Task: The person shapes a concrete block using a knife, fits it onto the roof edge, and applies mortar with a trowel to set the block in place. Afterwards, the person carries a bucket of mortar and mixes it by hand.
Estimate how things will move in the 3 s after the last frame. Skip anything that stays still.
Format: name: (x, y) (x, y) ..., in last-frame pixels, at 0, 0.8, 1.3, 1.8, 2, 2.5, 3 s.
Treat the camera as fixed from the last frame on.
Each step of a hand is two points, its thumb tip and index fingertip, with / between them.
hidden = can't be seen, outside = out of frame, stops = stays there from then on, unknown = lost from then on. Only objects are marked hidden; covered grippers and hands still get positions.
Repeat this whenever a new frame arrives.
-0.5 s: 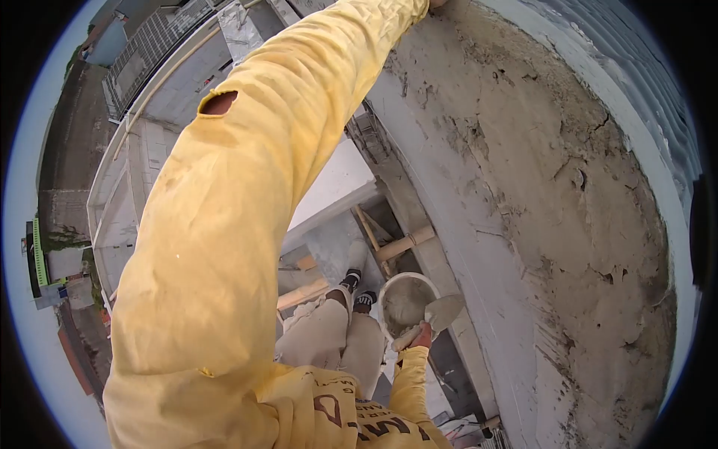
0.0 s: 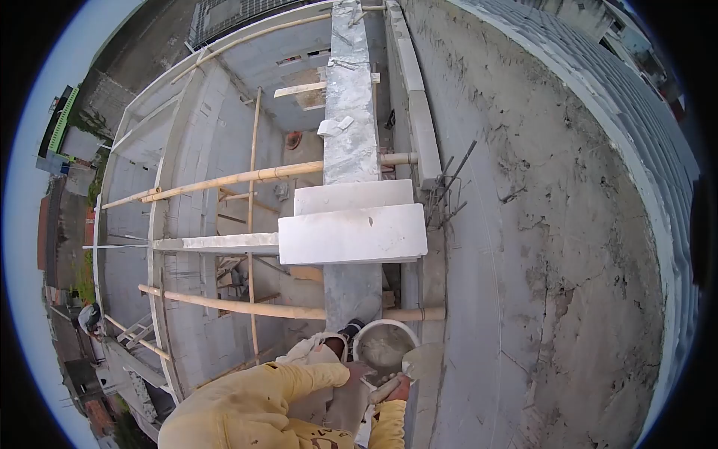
white mortar bucket: (385, 349) (362, 297) (350, 291) (351, 299) (348, 296) (349, 298) (357, 296)
mortar-covered trowel: (415, 367) (416, 354) (412, 365) (403, 352) (390, 339) (359, 295) (366, 298)
left hand: (362, 377)/(374, 369) (364, 328)/(356, 323) (350, 308)/(343, 310) (341, 311)/(344, 318) (325, 306)/(326, 311) (313, 296)/(314, 300) (335, 298)/(331, 299)
right hand: (402, 375)/(399, 374) (405, 362)/(403, 363) (396, 381)/(402, 382) (392, 371)/(404, 368) (382, 361)/(393, 356) (363, 317)/(370, 306) (366, 315)/(370, 311)

